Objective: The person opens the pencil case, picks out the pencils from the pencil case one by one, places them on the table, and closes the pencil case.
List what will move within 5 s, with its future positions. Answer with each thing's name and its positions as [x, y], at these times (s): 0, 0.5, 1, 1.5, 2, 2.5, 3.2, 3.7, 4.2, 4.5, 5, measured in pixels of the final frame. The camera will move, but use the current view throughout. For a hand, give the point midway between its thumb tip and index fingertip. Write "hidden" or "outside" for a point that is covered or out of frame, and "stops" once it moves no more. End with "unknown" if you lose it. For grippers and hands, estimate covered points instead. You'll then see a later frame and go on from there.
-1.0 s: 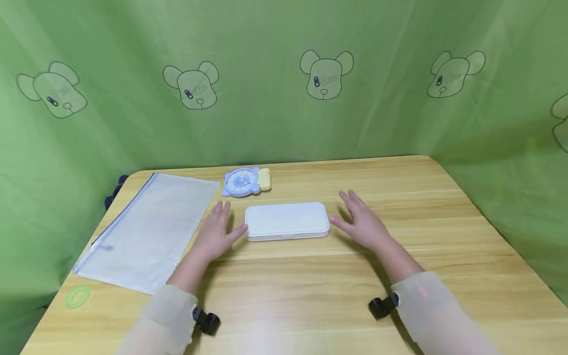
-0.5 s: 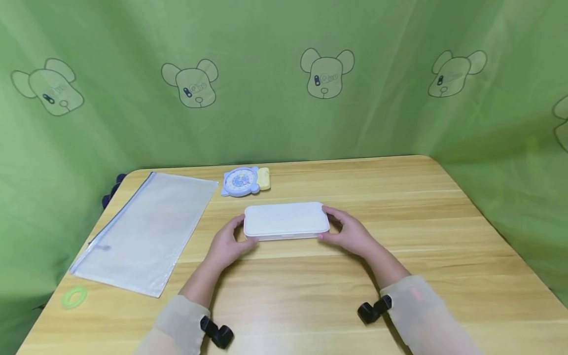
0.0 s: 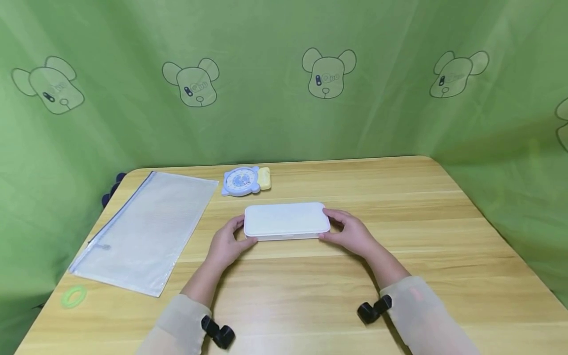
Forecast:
dark blue pencil: hidden hidden hidden hidden hidden hidden hidden hidden [284, 210] [289, 207] [332, 201]
right hand: [335, 221] [336, 213] [338, 196] [337, 177] [336, 174] [337, 173] [322, 209] [320, 213] [320, 213] [326, 210] [368, 209]

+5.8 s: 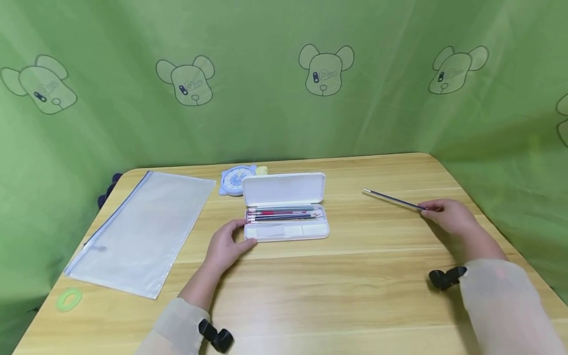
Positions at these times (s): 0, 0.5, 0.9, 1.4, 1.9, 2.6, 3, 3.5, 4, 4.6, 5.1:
dark blue pencil: hidden hidden hidden hidden hidden hidden [283, 216] [291, 206] [330, 205] [390, 210] [400, 212]
right hand: [430, 207] [432, 206] [431, 206] [406, 200] [351, 202] [316, 212] [315, 213] [322, 209] [364, 209] [419, 217] [430, 218]

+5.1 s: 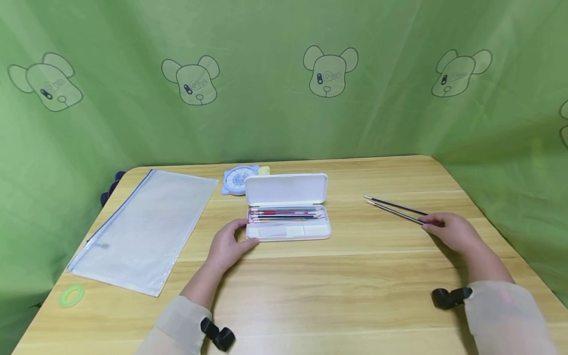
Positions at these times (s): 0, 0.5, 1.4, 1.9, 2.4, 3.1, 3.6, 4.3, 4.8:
dark blue pencil: hidden hidden [286, 217] [286, 217] [287, 216] [290, 210] [312, 205] [379, 214] [394, 220]
right hand: [431, 220] [429, 218] [350, 209] [325, 210] [320, 214] [325, 210] [350, 210] [413, 221] [428, 226]

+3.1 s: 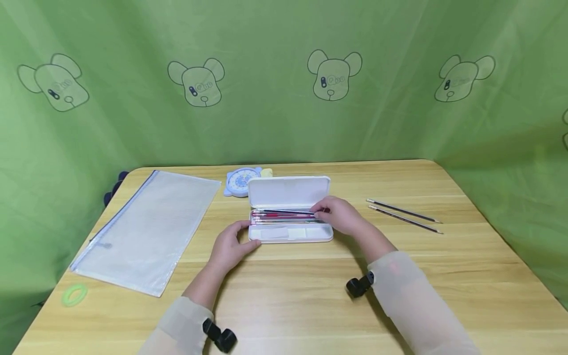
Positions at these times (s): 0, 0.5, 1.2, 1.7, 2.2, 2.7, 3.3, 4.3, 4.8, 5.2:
dark blue pencil: [292, 212] [315, 207] [382, 217] [397, 224] stops
right hand: [328, 213] [353, 213] [416, 225] [431, 230] [431, 231] [417, 222] [366, 214] [325, 217] [325, 218] [329, 215]

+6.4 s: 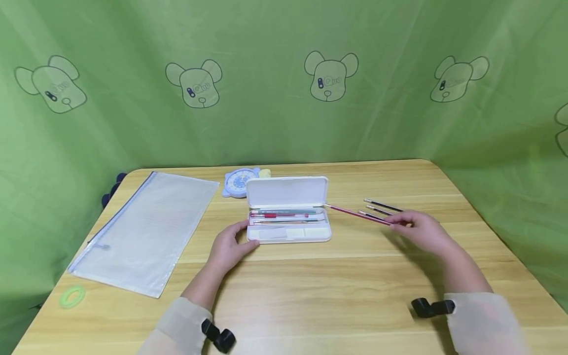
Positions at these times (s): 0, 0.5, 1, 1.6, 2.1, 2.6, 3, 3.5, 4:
red pencil: [361, 216] [393, 226] [397, 232] stops
right hand: [400, 223] [428, 234] [433, 239] [429, 234] [395, 220] [349, 212] [328, 214] [323, 219] [322, 219]

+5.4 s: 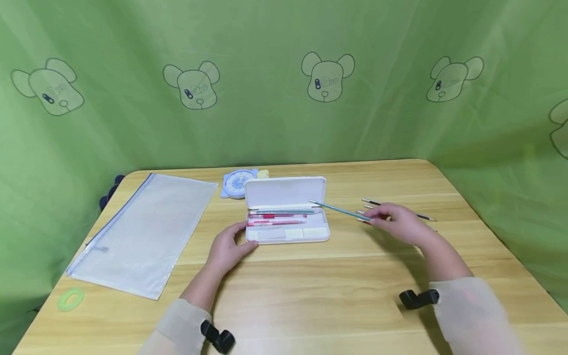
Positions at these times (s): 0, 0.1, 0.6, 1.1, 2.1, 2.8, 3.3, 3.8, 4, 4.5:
teal pencil: [344, 211] [354, 214] [385, 231] [392, 236] stops
right hand: [380, 218] [389, 220] [419, 239] [425, 243] [389, 222] [330, 212] [320, 214] stops

